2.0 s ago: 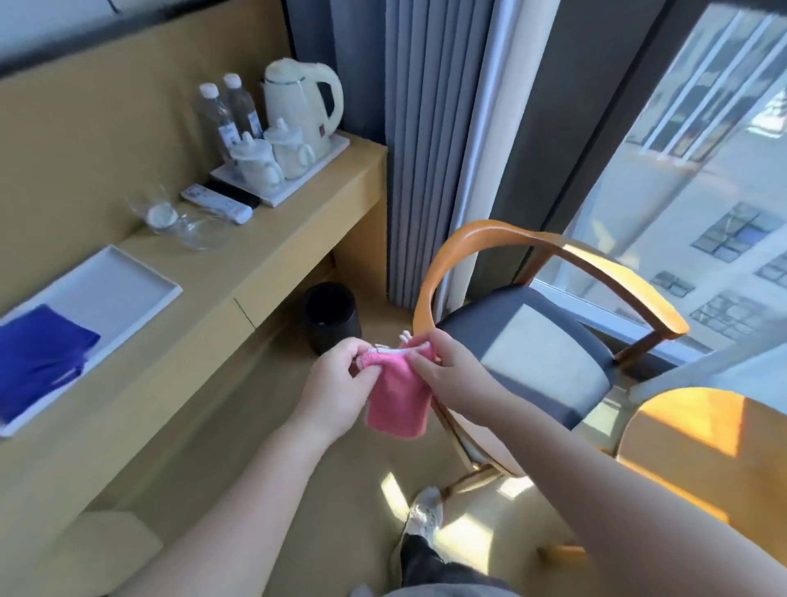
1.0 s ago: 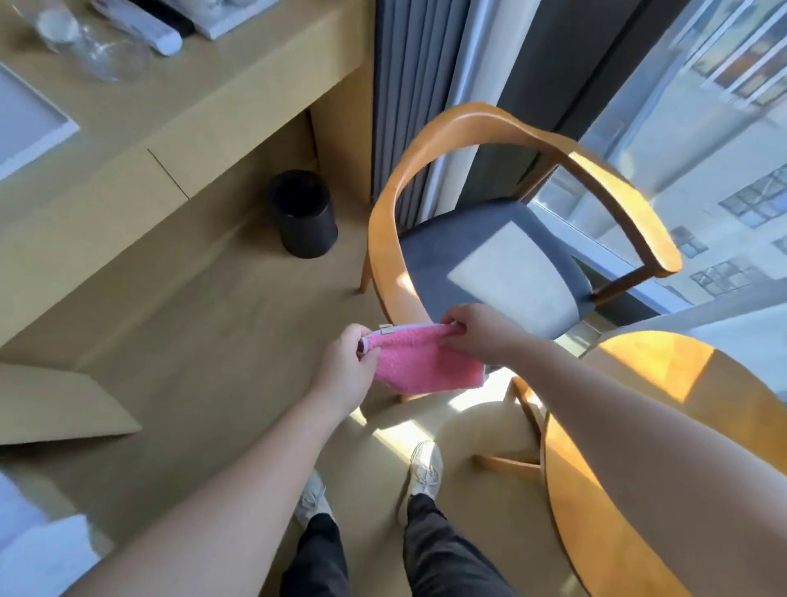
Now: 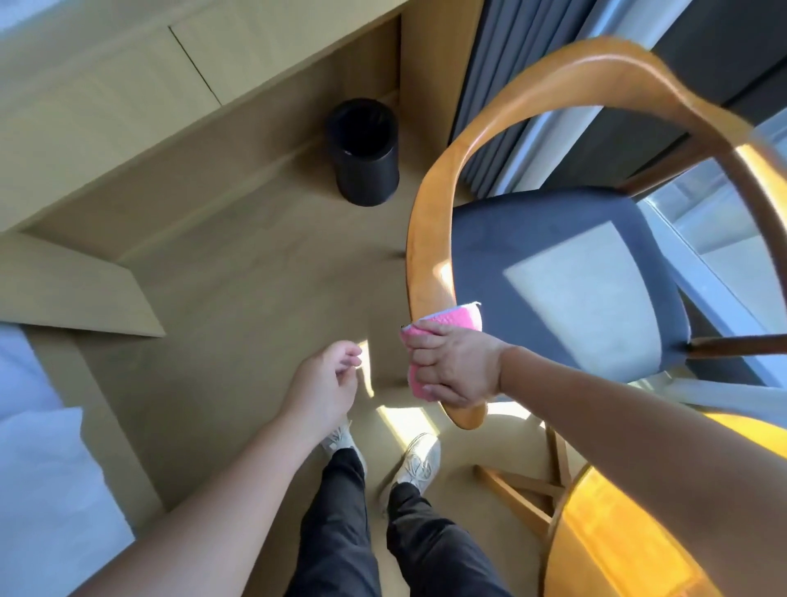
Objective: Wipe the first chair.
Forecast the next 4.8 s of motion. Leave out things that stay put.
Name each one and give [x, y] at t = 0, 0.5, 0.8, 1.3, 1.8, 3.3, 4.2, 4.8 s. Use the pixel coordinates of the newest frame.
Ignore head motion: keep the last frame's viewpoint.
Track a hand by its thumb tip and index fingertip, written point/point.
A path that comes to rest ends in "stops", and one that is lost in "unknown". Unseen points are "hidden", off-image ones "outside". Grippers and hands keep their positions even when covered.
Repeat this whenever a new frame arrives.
pink cleaning cloth: [443, 338] [423, 292] [426, 262] [431, 199] [445, 167] [573, 59] [649, 90] [671, 108]
left hand: [347, 366]/[362, 354] [335, 318]/[352, 307] [339, 286]/[355, 273] [354, 255]/[369, 238] [370, 231]/[384, 215] [502, 116]/[493, 92] [570, 79]/[560, 52] [631, 80]/[617, 53]
right hand: [424, 382]/[424, 375] [409, 324]/[409, 318] [406, 288]/[408, 287] [410, 210]/[409, 214] [433, 157]/[421, 152] [586, 15]/[584, 49] [677, 52]/[662, 82] [688, 89]/[687, 113]

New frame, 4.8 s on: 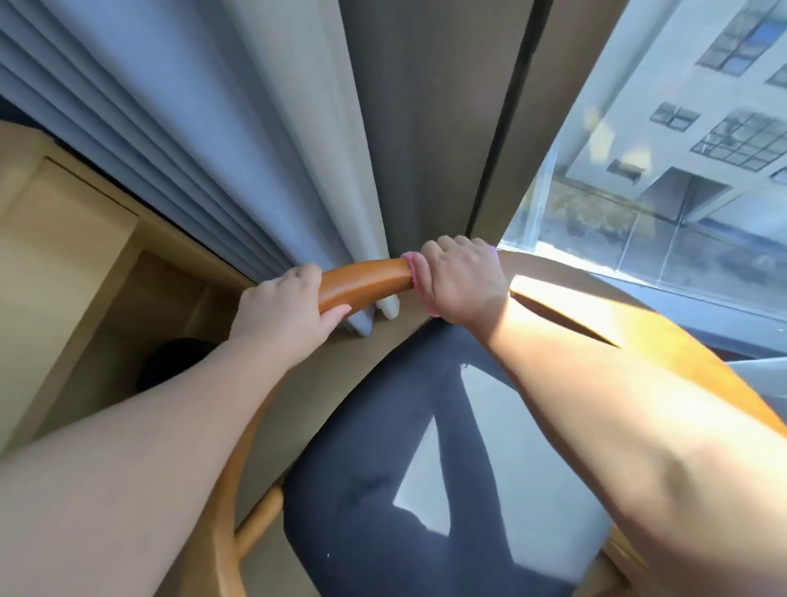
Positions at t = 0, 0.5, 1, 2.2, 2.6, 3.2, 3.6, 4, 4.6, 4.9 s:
pink cleaning cloth: [418, 278] [478, 286] [544, 294] [686, 380] [741, 436] [646, 552] [534, 526] outside [243, 463] [272, 391]
left hand: [349, 300]/[313, 286] [347, 297]/[313, 278] [497, 289]/[494, 243] [558, 338]/[608, 285] [543, 359]/[619, 308] [405, 435]/[438, 397] [224, 596]/[245, 524] outside outside/[195, 592] outside/[193, 592]

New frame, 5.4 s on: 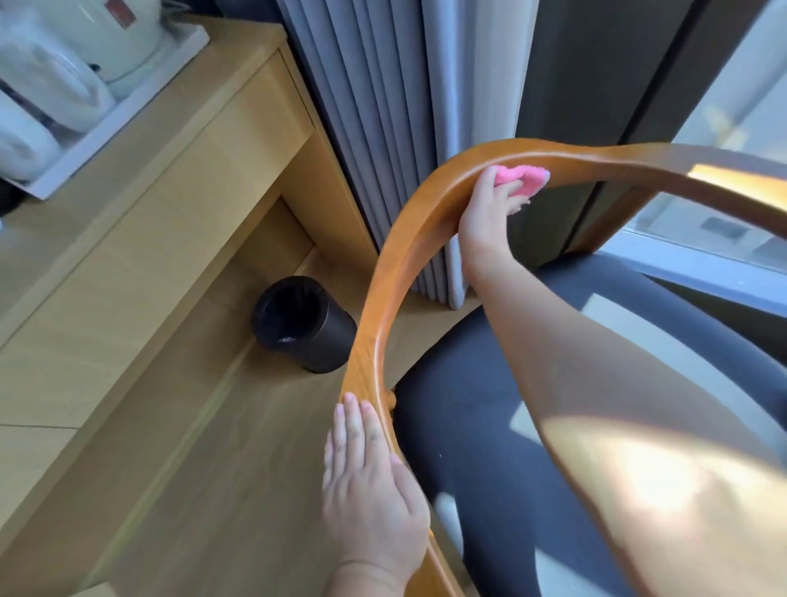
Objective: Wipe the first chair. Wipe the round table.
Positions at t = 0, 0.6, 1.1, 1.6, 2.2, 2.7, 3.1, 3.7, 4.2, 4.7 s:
pink cleaning cloth: [523, 180] [538, 164] [407, 281] [391, 372] hidden hidden hidden hidden hidden hidden
right hand: [495, 164]/[525, 183] [506, 154]/[535, 167] [397, 274]/[416, 247] [386, 352]/[368, 364] unknown

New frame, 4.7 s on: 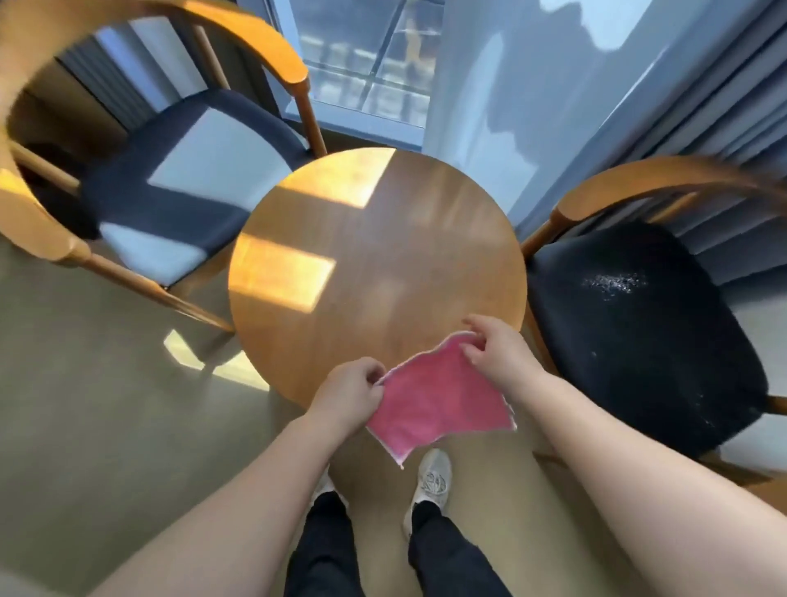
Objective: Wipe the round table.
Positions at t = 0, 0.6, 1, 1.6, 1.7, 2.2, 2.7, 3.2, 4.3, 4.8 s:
pink cleaning cloth: [439, 398] [434, 362] [433, 301] [399, 372] [398, 380] [406, 291] [365, 292] [342, 381] [322, 251] [314, 364]
left hand: [382, 383]/[388, 378] [323, 372]/[320, 348] [319, 360]/[321, 339] [316, 363]/[320, 340] [316, 364]/[320, 341] [317, 359]/[321, 337] [308, 362]/[316, 338] [249, 364]/[253, 340] [235, 372]/[248, 329] [214, 369]/[234, 336]
right hand: [466, 346]/[462, 322] [416, 346]/[449, 335] [406, 290]/[427, 267] [371, 377]/[378, 349] [373, 390]/[378, 363] [384, 288]/[392, 263] [340, 295]/[340, 269] [318, 398]/[321, 372] [298, 256]/[302, 232] [287, 382]/[293, 352]

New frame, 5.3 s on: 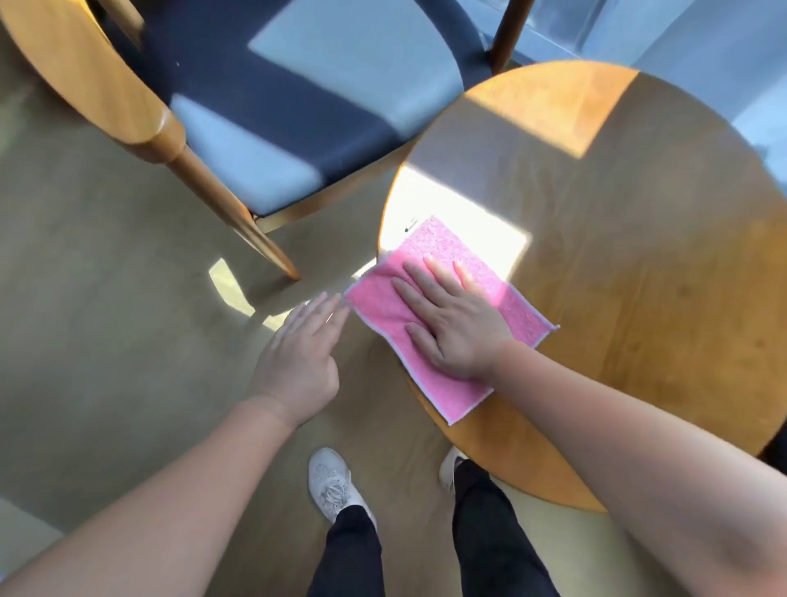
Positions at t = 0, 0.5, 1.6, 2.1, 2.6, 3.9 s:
pink cleaning cloth: [445, 318] [469, 183] [444, 223] [518, 142] [620, 255] [672, 302]
left hand: [314, 357]/[341, 308] [318, 343]/[341, 295] [345, 306]/[368, 263] [487, 251]/[477, 217] [495, 253]/[481, 217] [491, 256]/[484, 214]
right hand: [405, 321]/[397, 278] [434, 180]/[436, 141] [403, 216]/[400, 180] [488, 125]/[488, 96] [585, 237]/[598, 200] [644, 271]/[661, 241]

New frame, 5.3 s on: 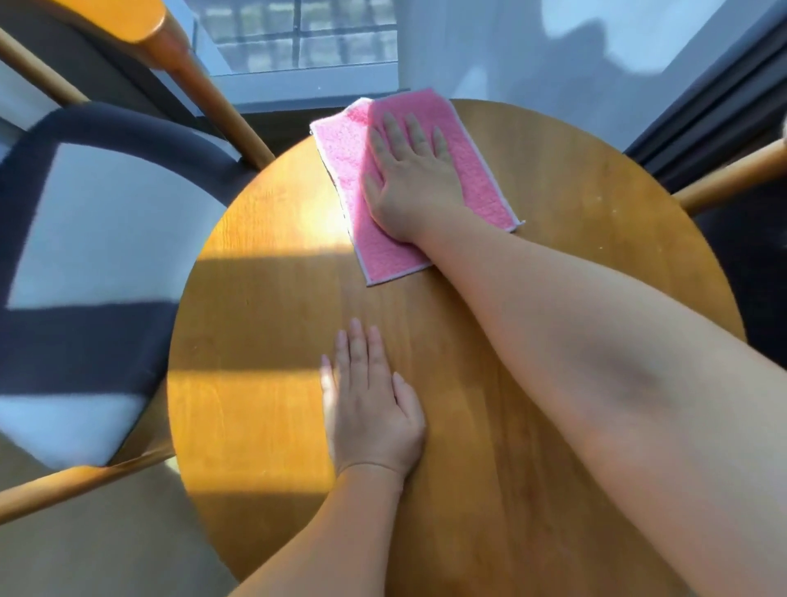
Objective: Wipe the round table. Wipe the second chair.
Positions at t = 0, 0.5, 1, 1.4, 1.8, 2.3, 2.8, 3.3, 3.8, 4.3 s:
pink cleaning cloth: [409, 185] [665, 364] [682, 398] [653, 262] [555, 172] [397, 137] [509, 87] hidden hidden hidden
right hand: [369, 170]/[377, 126] [624, 332]/[661, 285] [677, 363]/[744, 333] [628, 227]/[685, 190] [518, 128]/[546, 114] [358, 85]/[371, 101] outside/[538, 72] unknown

